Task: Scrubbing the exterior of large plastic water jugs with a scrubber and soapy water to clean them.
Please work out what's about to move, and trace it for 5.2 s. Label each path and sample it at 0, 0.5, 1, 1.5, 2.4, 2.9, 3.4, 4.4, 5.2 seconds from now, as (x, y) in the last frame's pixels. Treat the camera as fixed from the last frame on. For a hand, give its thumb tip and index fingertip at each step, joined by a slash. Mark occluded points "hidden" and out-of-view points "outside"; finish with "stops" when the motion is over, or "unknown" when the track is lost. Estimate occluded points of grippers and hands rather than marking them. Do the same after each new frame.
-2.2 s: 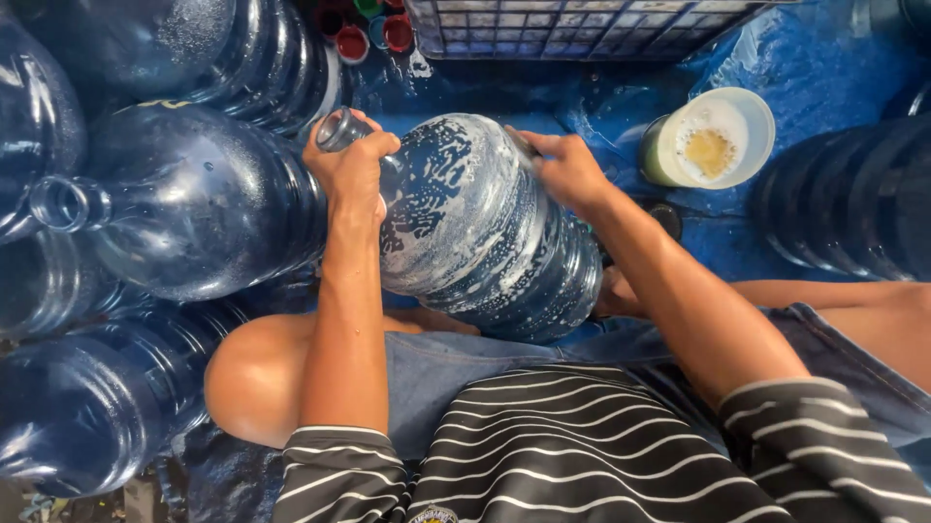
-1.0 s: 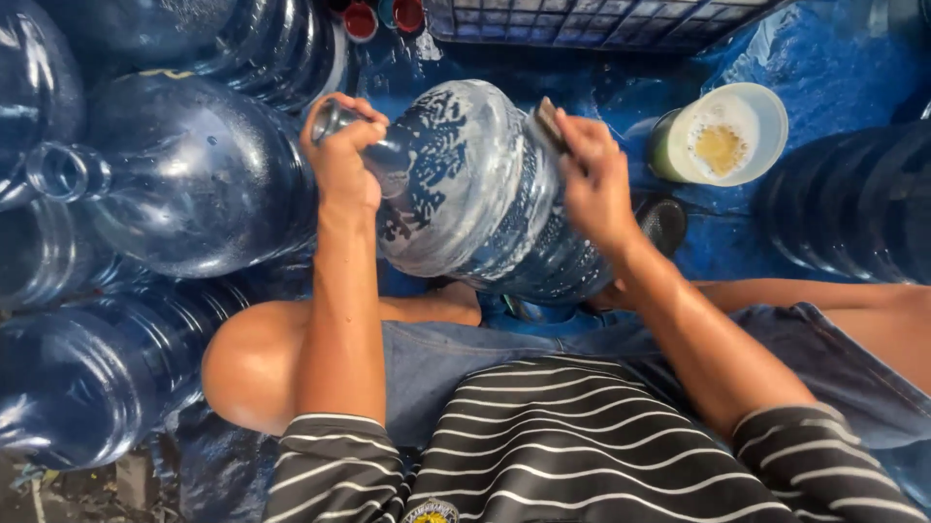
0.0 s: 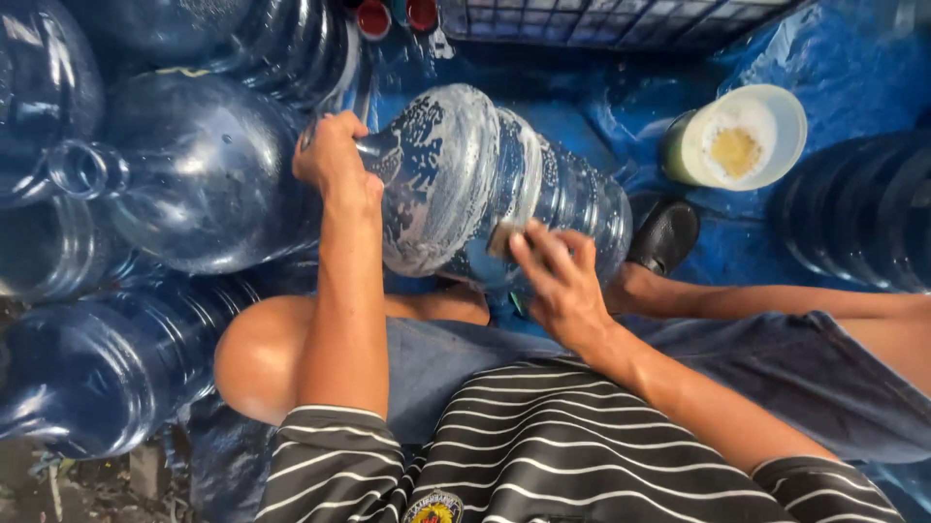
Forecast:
large soapy blue water jug: (483, 189) (483, 203) (509, 159) (491, 179) (505, 187) (499, 191) (482, 194) (467, 190) (458, 190)
small brown scrubbing pad: (506, 240) (532, 221) (716, 154) (709, 116) (561, 151) (569, 130) (569, 199) (550, 212) (573, 206)
left hand: (369, 130)/(334, 117) (374, 151)/(340, 136) (375, 150)/(348, 87) (342, 121)/(325, 136) (380, 135)/(346, 136) (380, 130)/(356, 131) (376, 110)/(318, 125) (376, 122)/(341, 87) (363, 93)/(305, 80)
right hand: (536, 282)/(509, 241) (555, 263)/(540, 220) (710, 164)/(727, 162) (709, 139)/(720, 115) (547, 181)/(566, 144) (577, 156)/(574, 118) (581, 238)/(569, 199) (562, 250)/(548, 213) (567, 237)/(575, 195)

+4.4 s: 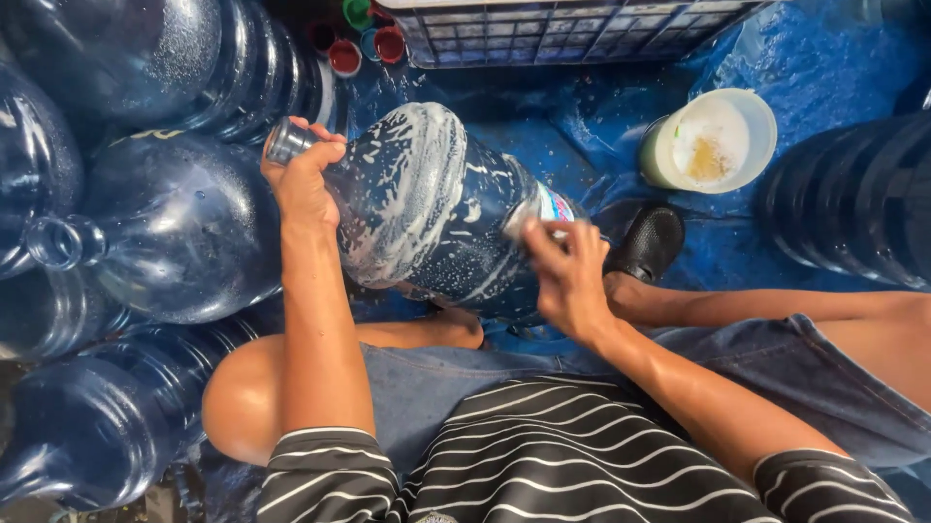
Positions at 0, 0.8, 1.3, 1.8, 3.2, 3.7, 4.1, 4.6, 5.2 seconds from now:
small brown scrubbing pad: (521, 222) (546, 213) (490, 238) (510, 176) (496, 202) (508, 187) (512, 168) (511, 169) (493, 171)
left hand: (344, 152)/(307, 123) (328, 126)/(272, 120) (334, 136)/(284, 122) (334, 145)/(287, 134) (319, 151)/(273, 154) (308, 149)/(279, 142) (327, 155)/(290, 127) (360, 162)/(327, 132) (342, 121)/(287, 112)
right hand: (537, 257)/(517, 223) (544, 243)/(546, 203) (495, 273)/(485, 232) (501, 199)/(515, 163) (485, 226)/(496, 186) (494, 224)/(508, 176) (513, 190)/(511, 156) (504, 201)/(519, 159) (492, 204)/(494, 158)

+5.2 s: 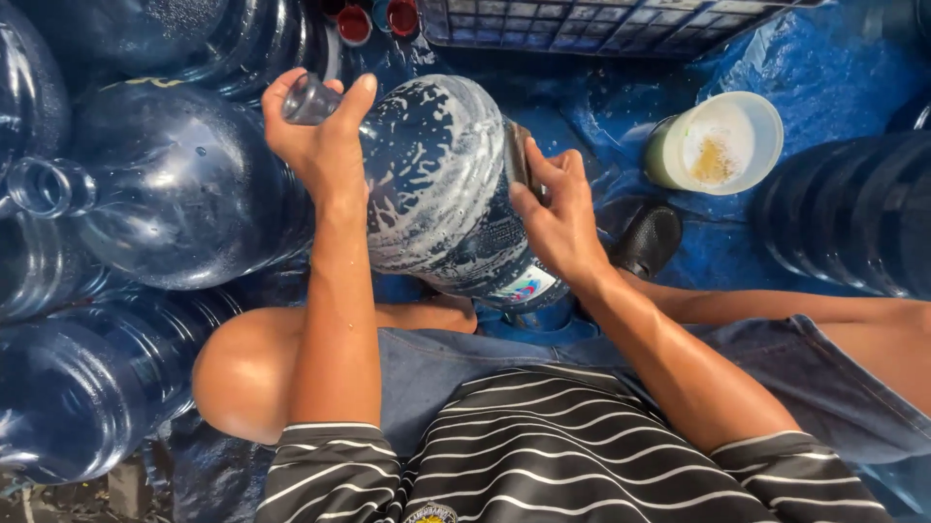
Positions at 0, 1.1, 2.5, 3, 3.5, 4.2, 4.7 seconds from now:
large soapy blue water jug: (451, 186) (458, 167) (442, 178) (455, 189) (453, 183) (456, 180) (458, 188)
small brown scrubbing pad: (519, 157) (706, 165) (533, 199) (548, 169) (511, 197) (511, 213) (572, 191)
left hand: (364, 88)/(305, 73) (332, 99)/(308, 80) (355, 115)/(323, 58) (369, 104)/(339, 83) (364, 102)/(336, 77) (359, 107)/(332, 78) (366, 131)/(339, 91)
right hand: (516, 191)/(521, 143) (711, 185)/(704, 175) (551, 247)/(535, 200) (549, 206)/(551, 154) (534, 234)/(511, 193) (526, 255)/(512, 215) (575, 226)/(580, 180)

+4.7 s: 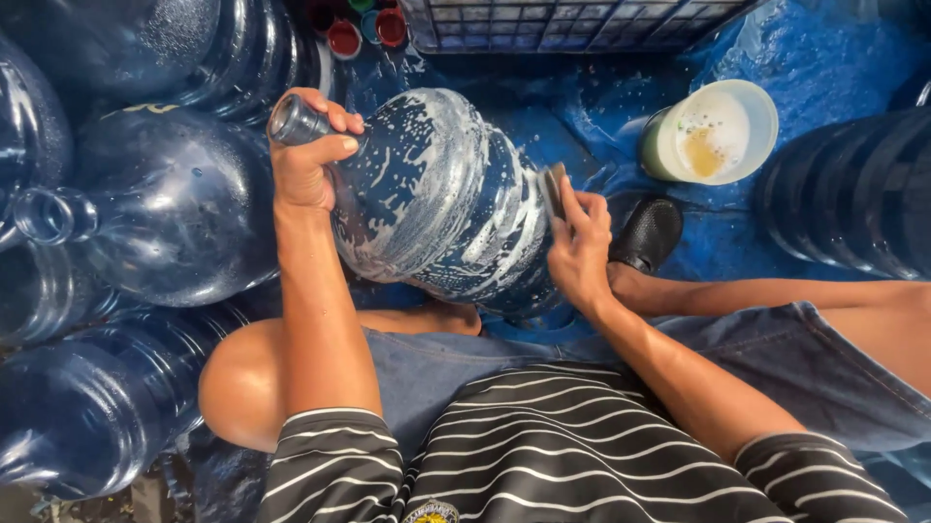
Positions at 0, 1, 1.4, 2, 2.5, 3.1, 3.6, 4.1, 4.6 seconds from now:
large soapy blue water jug: (441, 196) (436, 195) (445, 203) (436, 191) (437, 185) (443, 195) (446, 193) (456, 191) (457, 177)
small brown scrubbing pad: (554, 192) (549, 209) (549, 201) (548, 214) (507, 211) (558, 196) (539, 188) (535, 146) (511, 229)
left hand: (348, 147)/(319, 110) (326, 111)/(275, 84) (348, 127)/(305, 113) (331, 128)/(305, 105) (339, 125)/(317, 100) (348, 144)/(323, 115) (346, 142)/(323, 110) (345, 139)/(323, 114) (293, 116)/(274, 138)
right hand: (560, 225)/(561, 181) (549, 247)/(553, 200) (550, 228)/(556, 188) (545, 249)/(557, 199) (514, 258)/(514, 198) (562, 223)/(565, 187) (539, 226)/(544, 175) (548, 173)/(533, 144) (486, 255)/(513, 211)

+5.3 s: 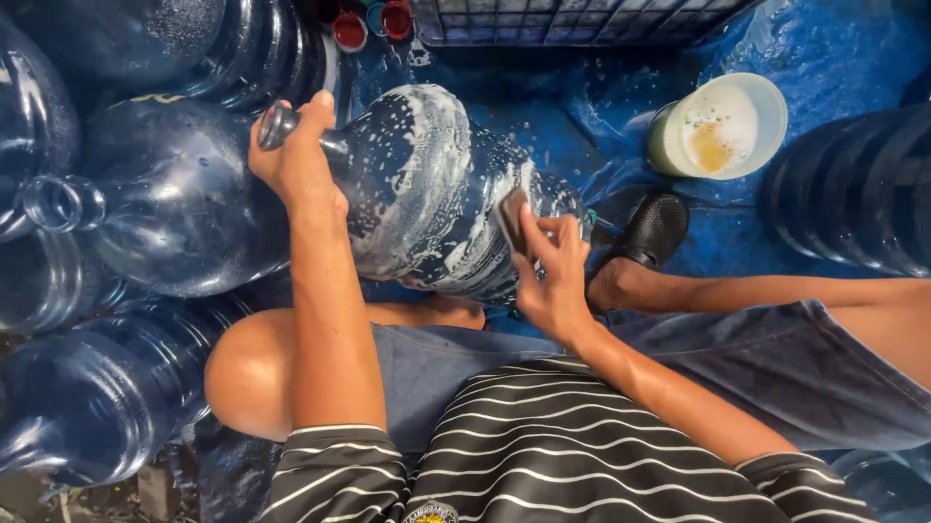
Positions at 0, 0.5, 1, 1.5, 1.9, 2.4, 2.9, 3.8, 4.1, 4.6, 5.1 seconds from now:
small brown scrubbing pad: (515, 219) (555, 186) (522, 207) (548, 190) (526, 212) (550, 190) (511, 215) (527, 221) (523, 219) (551, 202) (554, 198)
left hand: (331, 98)/(288, 102) (344, 129)/(294, 109) (317, 136)/(292, 100) (329, 166)/(290, 125) (305, 86)/(276, 101) (336, 137)/(294, 106) (331, 143)/(290, 105) (331, 117)/(293, 60) (328, 101)/(288, 97) (345, 134)/(308, 111) (347, 157)/(312, 126)
right hand: (516, 255)/(520, 208) (560, 215)/(565, 173) (535, 250)/(526, 201) (550, 219)/(556, 179) (530, 247)/(528, 205) (555, 219)/(555, 176) (531, 257)/(515, 214) (538, 264)/(530, 215) (527, 261)/(523, 213) (550, 235)/(558, 193) (556, 233)/(559, 188)

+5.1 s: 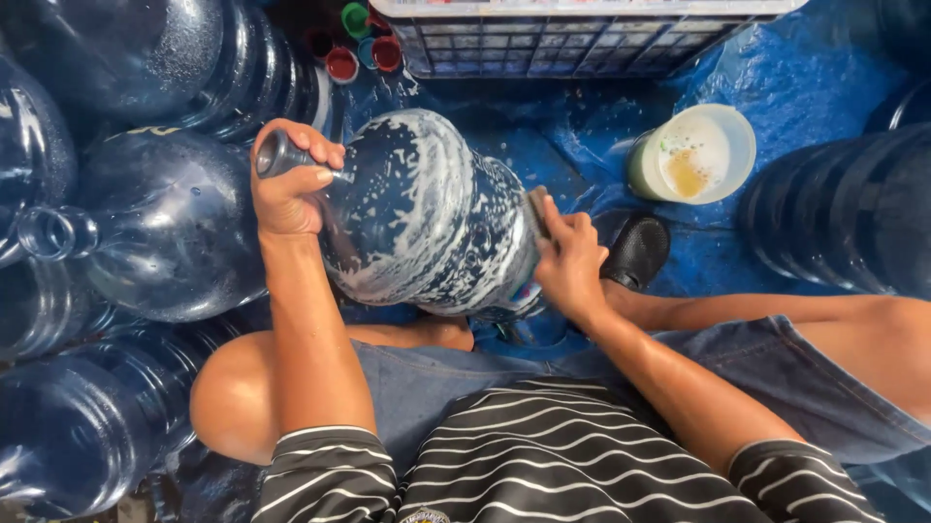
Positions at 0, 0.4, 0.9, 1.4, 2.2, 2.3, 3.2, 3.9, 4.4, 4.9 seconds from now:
large soapy blue water jug: (426, 215) (435, 217) (422, 209) (430, 210) (431, 210) (437, 210) (424, 205) (444, 205) (456, 187) (444, 173)
small brown scrubbing pad: (538, 214) (541, 210) (504, 231) (538, 201) (542, 199) (541, 194) (508, 195) (564, 137) (675, 158) (541, 218)
left hand: (334, 181)/(300, 152) (338, 186)/(307, 159) (325, 122)/(276, 128) (344, 160)/(305, 135) (351, 174)/(321, 142) (354, 172)/(323, 139) (355, 167)/(326, 133) (355, 166)/(329, 134) (348, 167)/(301, 117) (304, 136)/(269, 133)
right hand: (542, 247)/(543, 203) (542, 235)/(546, 199) (510, 268)/(504, 219) (540, 227)/(544, 188) (550, 225)/(548, 186) (552, 216)/(548, 184) (512, 234)/(512, 178) (589, 163)/(589, 139) (671, 171)/(687, 161) (526, 248)/(543, 209)

